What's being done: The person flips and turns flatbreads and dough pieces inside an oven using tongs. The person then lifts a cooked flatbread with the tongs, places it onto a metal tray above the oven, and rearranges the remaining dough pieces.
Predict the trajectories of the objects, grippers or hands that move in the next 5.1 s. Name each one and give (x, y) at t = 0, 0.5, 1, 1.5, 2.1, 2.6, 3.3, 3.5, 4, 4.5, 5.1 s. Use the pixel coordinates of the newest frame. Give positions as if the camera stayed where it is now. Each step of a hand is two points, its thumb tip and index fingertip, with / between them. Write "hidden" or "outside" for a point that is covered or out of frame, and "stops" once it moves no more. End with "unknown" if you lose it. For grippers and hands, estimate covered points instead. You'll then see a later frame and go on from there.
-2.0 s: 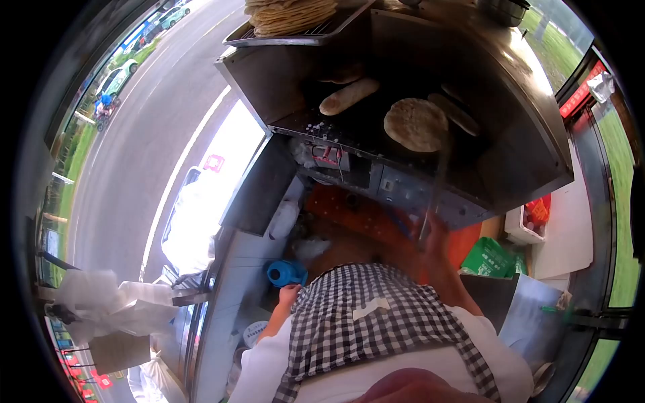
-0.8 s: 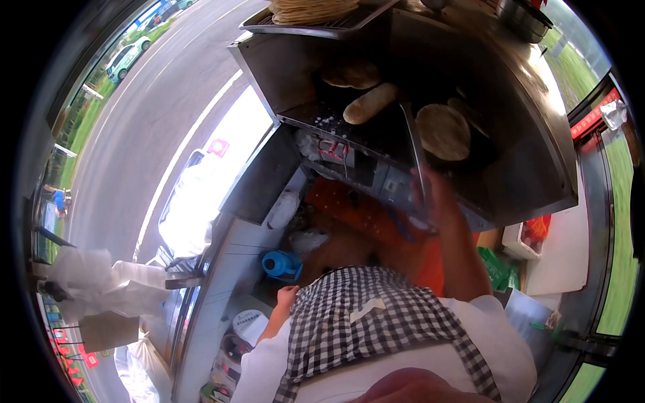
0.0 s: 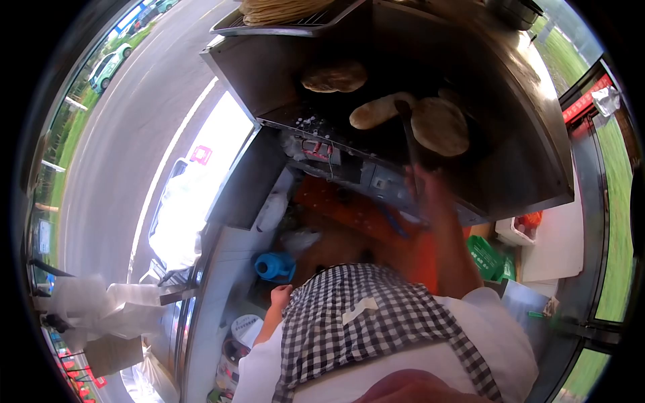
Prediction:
metal tongs: (412, 151) (389, 172) (396, 168) (413, 181) (416, 174) (418, 162) (393, 157) (397, 163) (394, 179) (401, 184) (403, 179)
long oval dough piece: (381, 110) (390, 120) (380, 111) (382, 125) (411, 133) (435, 129) (439, 133) stops
round browned flatbread: (334, 77) (334, 77) (334, 77) (334, 77) (334, 77) (334, 77) (355, 104) (356, 107) (354, 109) (357, 116) (360, 125)
left hand: (292, 284)/(291, 287) (291, 275)/(291, 277) (286, 284)/(286, 287) (285, 272)/(286, 273) (288, 273)/(288, 274) (287, 283)/(286, 286) stops
right hand: (419, 164)/(410, 170) (407, 200)/(396, 206) (405, 189)/(395, 195) (419, 204)/(409, 207) (421, 190)/(408, 193) (418, 177)/(408, 179) (406, 179)/(397, 187) (409, 179)/(400, 184) (406, 205)/(396, 210) (407, 208)/(397, 212) (407, 200)/(397, 204)

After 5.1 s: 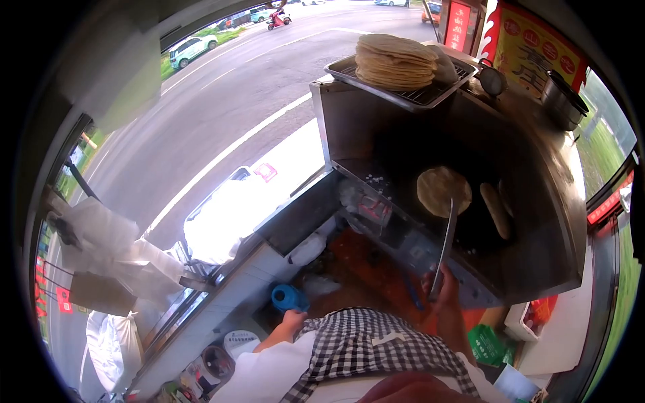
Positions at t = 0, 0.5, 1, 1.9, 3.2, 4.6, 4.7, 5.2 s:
metal tongs: (445, 247) (447, 250) (450, 253) (451, 261) (457, 263) (459, 257) (458, 256) (465, 260)
round browned flatbread: (443, 191) (448, 196) (452, 200) (460, 202) (477, 209) (493, 211) stops
right hand: (444, 264)/(434, 266) (449, 267)/(440, 268) (450, 271)/(441, 271) (450, 273)/(442, 273) (449, 281)/(442, 285) (453, 277)/(445, 277) (452, 277)/(443, 278) (460, 276)/(453, 277)

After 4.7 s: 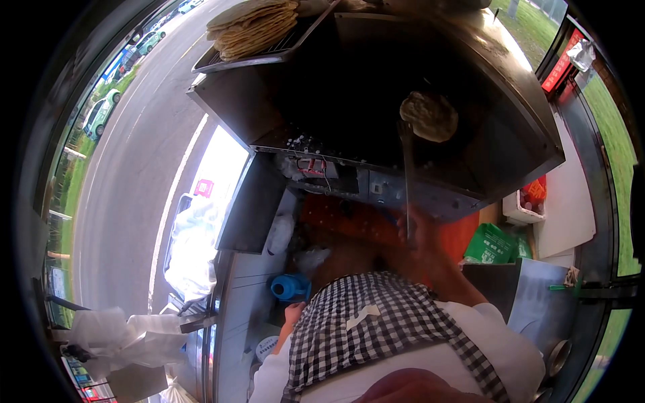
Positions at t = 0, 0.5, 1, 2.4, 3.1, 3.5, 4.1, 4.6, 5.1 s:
metal tongs: (409, 181) (421, 181) (407, 177) (396, 162) (362, 194) (358, 191) (376, 184) (377, 175) (380, 174)
left hand: (304, 303)/(303, 304) (305, 302)/(302, 305) (304, 303)/(304, 305) (316, 315)/(317, 318) (296, 323)/(298, 325) (299, 336)/(302, 337) (298, 321)/(300, 323) (304, 319)/(305, 321) (309, 317)/(310, 319)
right hand: (412, 206)/(404, 211) (422, 200)/(416, 203) (411, 202)/(404, 204) (399, 188)/(395, 195) (361, 195)/(357, 205) (358, 190)/(354, 201) (376, 188)/(371, 196) (379, 190)/(374, 198) (383, 189)/(378, 196)

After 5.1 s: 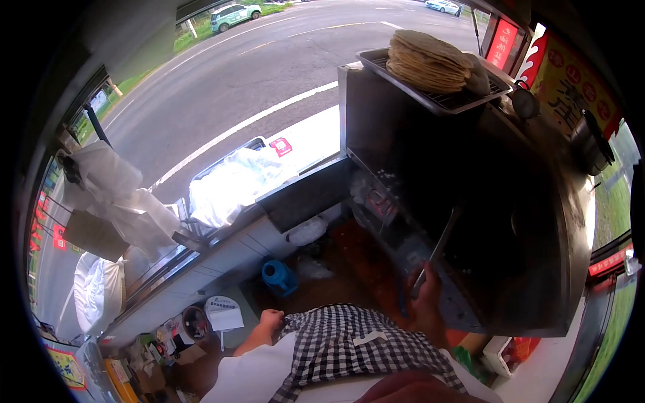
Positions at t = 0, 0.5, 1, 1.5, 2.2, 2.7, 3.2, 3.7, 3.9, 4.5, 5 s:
metal tongs: (436, 251) (438, 256) (436, 253) (424, 248) (448, 234) (451, 237) (439, 242) stops
left hand: (283, 312)/(282, 314) (286, 310)/(286, 312) (281, 306)/(281, 309) (269, 301)/(268, 304) (273, 305)/(273, 308) (276, 306)/(276, 308) (277, 306)/(276, 309) (275, 308)/(275, 310) (274, 307)/(274, 310) (275, 302)/(274, 304) (276, 301)/(275, 303)
right hand: (430, 263)/(422, 265) (435, 265)/(427, 268) (432, 261)/(423, 266) (418, 259)/(407, 263) (439, 253)/(425, 255) (445, 257)/(429, 257) (433, 261)/(417, 263) stops

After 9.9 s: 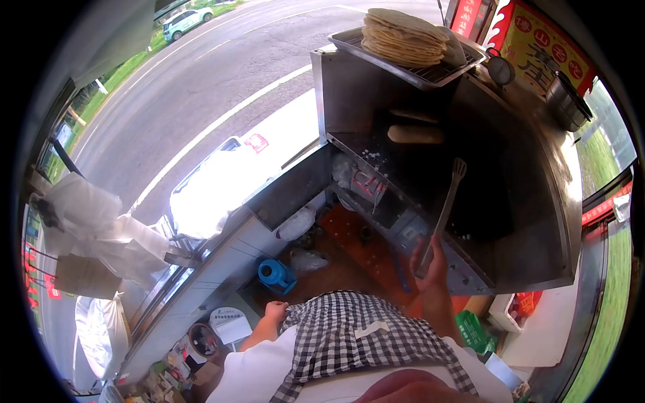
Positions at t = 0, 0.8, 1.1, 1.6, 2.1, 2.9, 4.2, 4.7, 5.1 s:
metal tongs: (443, 218) (445, 221) (445, 221) (446, 222) (445, 221) (438, 219) (448, 223) (464, 232) (469, 229)
thick oblong dough piece: (416, 134) (416, 134) (416, 134) (416, 134) (416, 134) (445, 163) (459, 170) (466, 178) (466, 178)
left hand: (288, 303)/(286, 305) (288, 306)/(287, 308) (288, 306)/(286, 308) (288, 306)/(286, 308) (290, 305)/(288, 307) (289, 303)/(287, 305) (305, 299)/(302, 301) (313, 301)/(311, 303) (315, 303)/(314, 304)

